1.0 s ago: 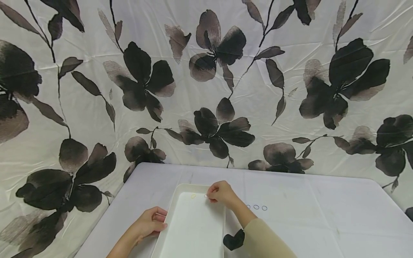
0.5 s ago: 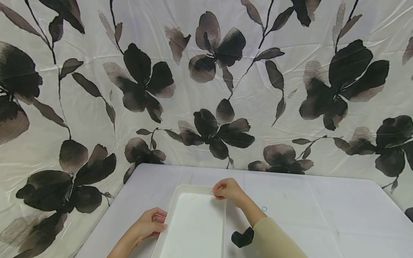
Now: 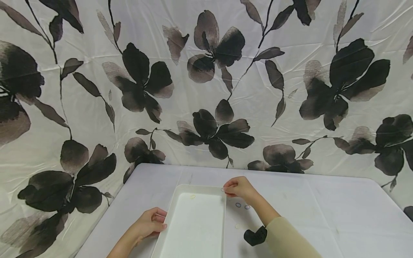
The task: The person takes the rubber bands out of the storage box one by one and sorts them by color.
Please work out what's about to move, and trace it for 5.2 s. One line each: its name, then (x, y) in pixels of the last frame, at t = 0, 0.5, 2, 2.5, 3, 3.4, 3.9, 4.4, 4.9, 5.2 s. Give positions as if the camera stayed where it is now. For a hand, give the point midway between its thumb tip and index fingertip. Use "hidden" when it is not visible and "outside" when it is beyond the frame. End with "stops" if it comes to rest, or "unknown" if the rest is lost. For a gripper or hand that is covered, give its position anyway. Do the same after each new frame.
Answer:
blue rubber band: (223, 191) (237, 192) (267, 205) (271, 207) stops
right hand: (218, 188) (231, 189) (262, 203) (265, 206) (266, 207) (267, 204) (259, 195) (245, 186) (229, 184) (219, 185)

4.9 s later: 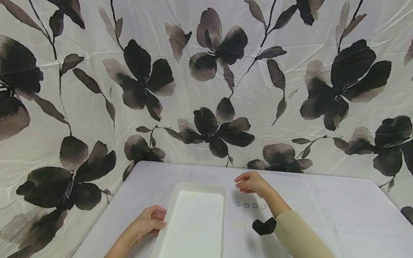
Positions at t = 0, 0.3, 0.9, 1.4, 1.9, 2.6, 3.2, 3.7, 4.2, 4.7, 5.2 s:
yellow rubber band: (193, 194) (193, 194) (193, 194) (193, 194) (193, 196) (193, 199) (193, 200) (196, 199) (209, 201) (224, 205) (241, 212)
right hand: (230, 182) (220, 183) (201, 188) (191, 191) (187, 193) (190, 197) (188, 195) (191, 193) (203, 195) (218, 199) (236, 206)

